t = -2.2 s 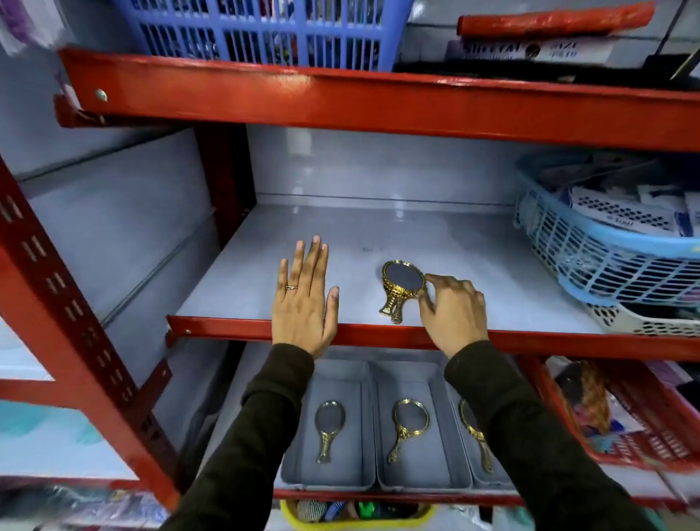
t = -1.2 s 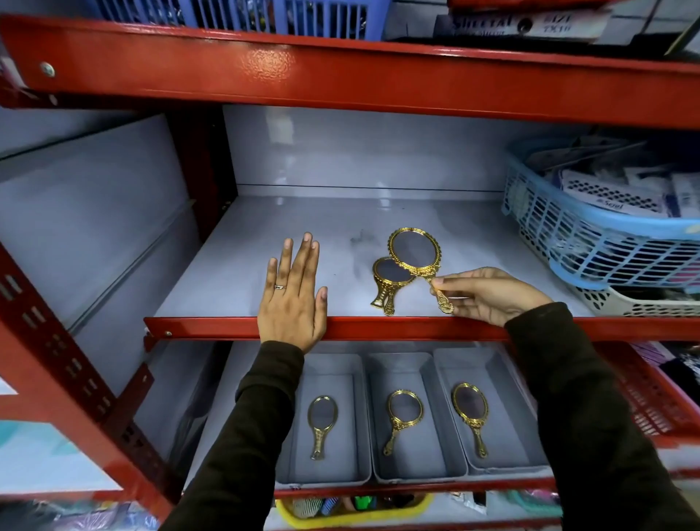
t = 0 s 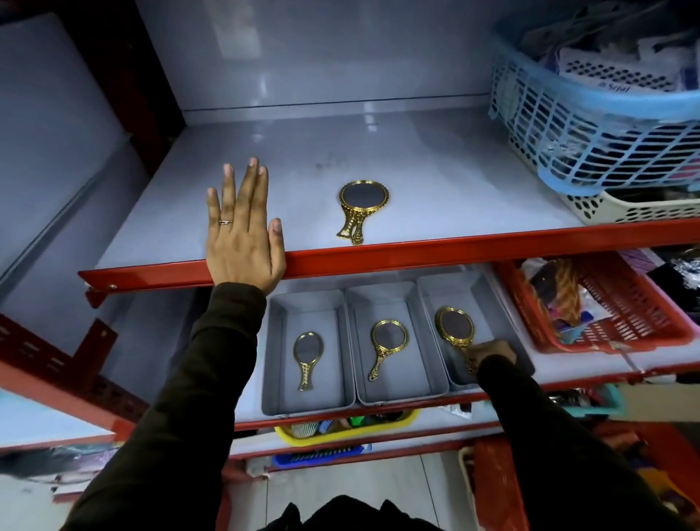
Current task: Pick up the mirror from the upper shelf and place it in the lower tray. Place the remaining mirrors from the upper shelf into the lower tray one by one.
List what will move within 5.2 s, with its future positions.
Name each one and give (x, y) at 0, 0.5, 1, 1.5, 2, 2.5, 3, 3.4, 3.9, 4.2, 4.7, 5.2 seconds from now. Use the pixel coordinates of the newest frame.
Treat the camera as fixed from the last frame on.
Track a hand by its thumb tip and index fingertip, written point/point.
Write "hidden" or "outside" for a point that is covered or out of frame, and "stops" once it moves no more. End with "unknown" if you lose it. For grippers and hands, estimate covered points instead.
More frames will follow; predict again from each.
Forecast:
round gold hand mirror: (362, 204) (362, 204) (354, 201) (365, 186) (377, 340) (383, 339) stops
small gold hand mirror with flared handle: (349, 223) (349, 223) (349, 223) (349, 223) (349, 223) (349, 223) (350, 206) (348, 205) (333, 210) (316, 353) (308, 352) (310, 352)
right hand: (471, 354)/(473, 356) (404, 276)/(403, 279) (352, 222)/(373, 208) (382, 230)/(375, 234) (385, 364)/(388, 366) (389, 352)/(394, 355) (341, 207)/(367, 207) (347, 222)/(370, 207) (346, 257)/(343, 253) (336, 380)/(335, 378) (306, 375)/(313, 372) (323, 343)/(326, 345)

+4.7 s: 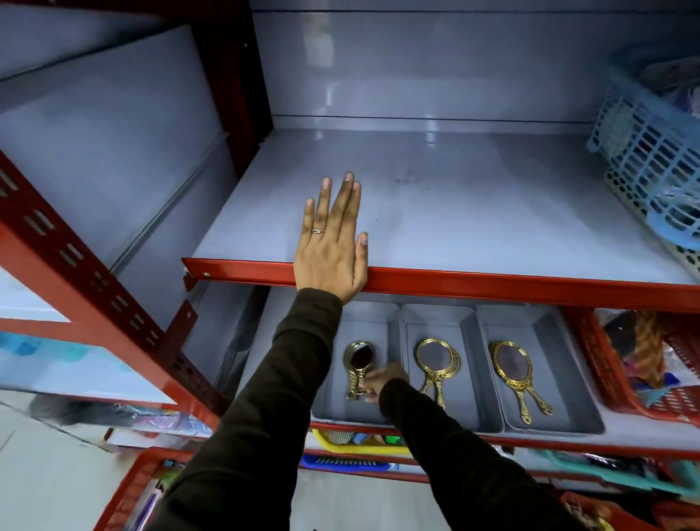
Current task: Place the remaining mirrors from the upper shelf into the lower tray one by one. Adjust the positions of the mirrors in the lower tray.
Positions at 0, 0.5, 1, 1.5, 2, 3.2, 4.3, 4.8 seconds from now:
left hand: (360, 233)/(347, 186) (359, 237)/(347, 189) (427, 284)/(419, 228) (560, 362)/(548, 334) (532, 349)/(525, 362) (517, 352)/(512, 368) (533, 350)/(524, 361) (436, 324)/(435, 342)
right hand: (357, 385)/(363, 383) (379, 357)/(381, 360) (494, 352)/(485, 356) (570, 356)/(556, 363) (567, 366)/(549, 380) (544, 382)/(529, 383) (553, 373)/(544, 374) (477, 352)/(467, 362)

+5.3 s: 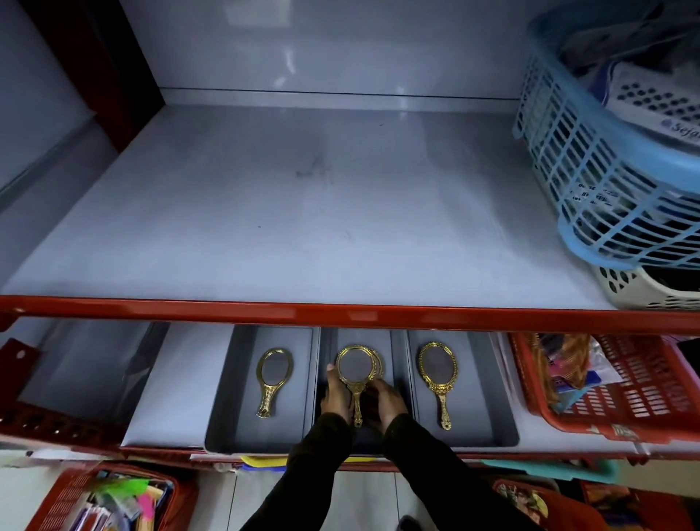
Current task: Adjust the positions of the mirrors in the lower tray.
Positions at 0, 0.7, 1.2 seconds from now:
left hand: (331, 358)/(338, 379) (338, 359)/(349, 377) (297, 348)/(316, 353)
right hand: (370, 379)/(362, 389) (373, 382)/(363, 390) (353, 364)/(343, 368)

